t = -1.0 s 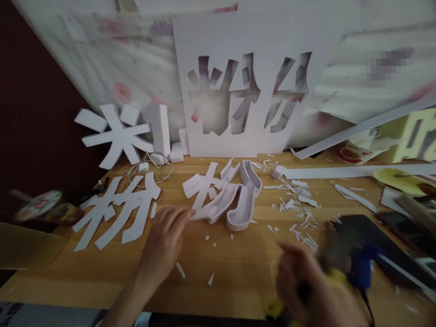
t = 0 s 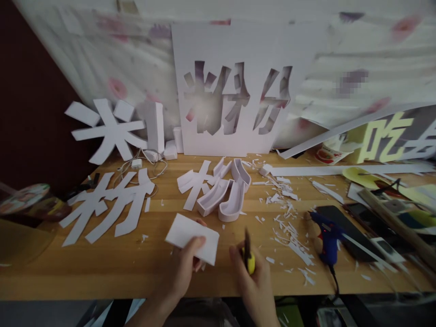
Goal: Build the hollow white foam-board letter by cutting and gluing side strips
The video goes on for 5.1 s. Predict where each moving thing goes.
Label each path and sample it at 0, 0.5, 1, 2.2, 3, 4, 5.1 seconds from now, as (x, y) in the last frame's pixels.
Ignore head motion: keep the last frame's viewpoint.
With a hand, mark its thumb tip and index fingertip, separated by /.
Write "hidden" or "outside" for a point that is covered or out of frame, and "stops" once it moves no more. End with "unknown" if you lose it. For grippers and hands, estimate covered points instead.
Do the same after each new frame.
small white foam-board strip: (193, 238) (184, 233) (190, 233) (227, 258) (220, 254) (223, 256) (224, 258)
yellow and black utility knife: (249, 256) (223, 277) (224, 275) (245, 275) (245, 285) (242, 283) (240, 285)
left hand: (206, 239)/(206, 230) (194, 229)/(195, 225) (200, 229)/(200, 223) (239, 283)/(229, 239) (238, 301)/(213, 254) (244, 295)/(217, 255) (245, 294)/(220, 254)
right hand: (229, 249)/(235, 262) (224, 273)/(222, 276) (225, 272)/(223, 275) (233, 252)/(236, 269) (244, 279)/(251, 297) (244, 274)/(252, 292) (242, 277)/(250, 297)

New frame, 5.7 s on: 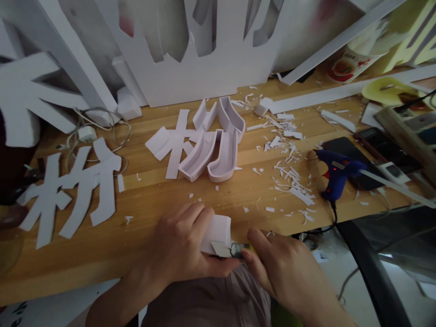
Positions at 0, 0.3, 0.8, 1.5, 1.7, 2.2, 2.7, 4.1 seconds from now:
small white foam-board strip: (216, 234) (213, 231) (211, 248) (212, 244) (212, 262) (211, 249) (208, 252) (207, 243)
yellow and black utility knife: (240, 249) (237, 245) (250, 217) (240, 240) (259, 210) (239, 244) (247, 201) (238, 236)
left hand: (241, 255)/(213, 223) (243, 261)/(209, 221) (243, 290)/(207, 225) (249, 309)/(207, 235) outside/(205, 244) (249, 306)/(204, 237) (247, 303)/(204, 234) (245, 302)/(206, 225)
right hand: (242, 250)/(253, 252) (240, 245)/(250, 249) (255, 219)/(264, 229) (245, 232)/(257, 238) (259, 212)/(269, 225) (242, 239)/(254, 242) (254, 202)/(265, 212) (243, 229)/(251, 250)

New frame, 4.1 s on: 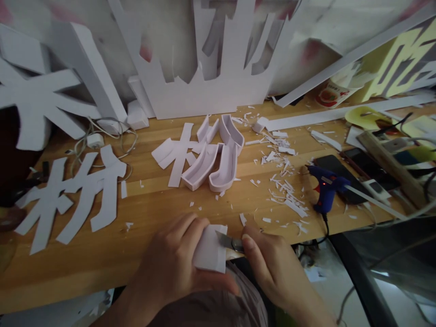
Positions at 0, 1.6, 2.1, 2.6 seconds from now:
small white foam-board strip: (210, 248) (172, 160) (176, 153) (171, 164)
left hand: (246, 300)/(209, 231) (172, 156)/(174, 159) (174, 149)/(176, 157) (170, 177)/(165, 160)

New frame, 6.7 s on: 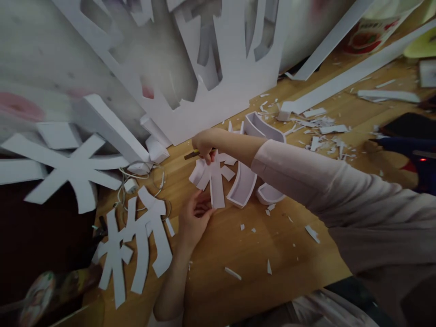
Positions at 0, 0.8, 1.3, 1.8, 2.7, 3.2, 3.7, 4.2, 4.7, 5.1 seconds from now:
yellow and black utility knife: (193, 154) (199, 155) (203, 139) (322, 189) hidden hidden (309, 214) stops
left hand: (214, 207)/(202, 190) (212, 206)/(199, 187) (214, 205)/(203, 191) (212, 204)/(204, 192) (216, 206)/(211, 189) (213, 205)/(217, 191) (215, 204)/(204, 182) (216, 203)/(202, 183) (219, 209)/(205, 186) (211, 200)/(210, 186)
right hand: (194, 162)/(200, 158) (217, 162)/(215, 162) (202, 153)/(207, 149) (314, 159)/(312, 161) (209, 159)/(209, 150) (214, 165)/(210, 154) stops

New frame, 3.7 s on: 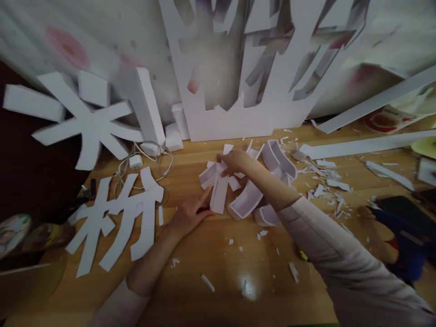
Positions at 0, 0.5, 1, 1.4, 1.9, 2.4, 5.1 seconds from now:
small white foam-board strip: (215, 189) (215, 187) (215, 188) (214, 190) (213, 188) (218, 200) (207, 236)
left hand: (214, 210)/(212, 186) (214, 210)/(208, 186) (215, 216)/(210, 190) (213, 206)/(215, 192) (212, 204)/(215, 193) (222, 224)/(224, 203) (216, 264)/(219, 247)

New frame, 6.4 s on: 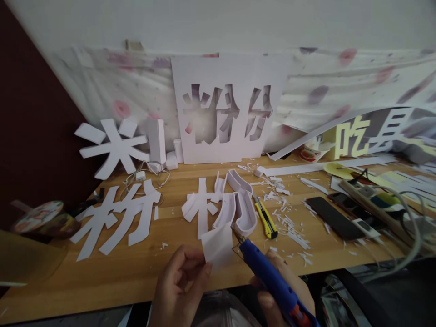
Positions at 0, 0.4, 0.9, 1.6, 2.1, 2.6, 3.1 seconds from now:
small white foam-board strip: (218, 245) (218, 247) (216, 248) (211, 248) (206, 246) (204, 245) (200, 244)
blue hot glue gun: (272, 280) (274, 280) (272, 282) (271, 287) (267, 288) (264, 291) (262, 293)
left hand: (215, 260)/(205, 264) (215, 262)/(206, 267) (213, 262)/(204, 264) (208, 260)/(199, 267) (202, 260)/(192, 266) (200, 259)/(191, 263) (194, 260)/(187, 265)
right hand: (260, 297)/(259, 287) (257, 292)/(259, 288) (253, 291)/(255, 286) (249, 291)/(253, 293) (248, 305)/(252, 299) (253, 319)/(248, 298) (249, 319)/(247, 302)

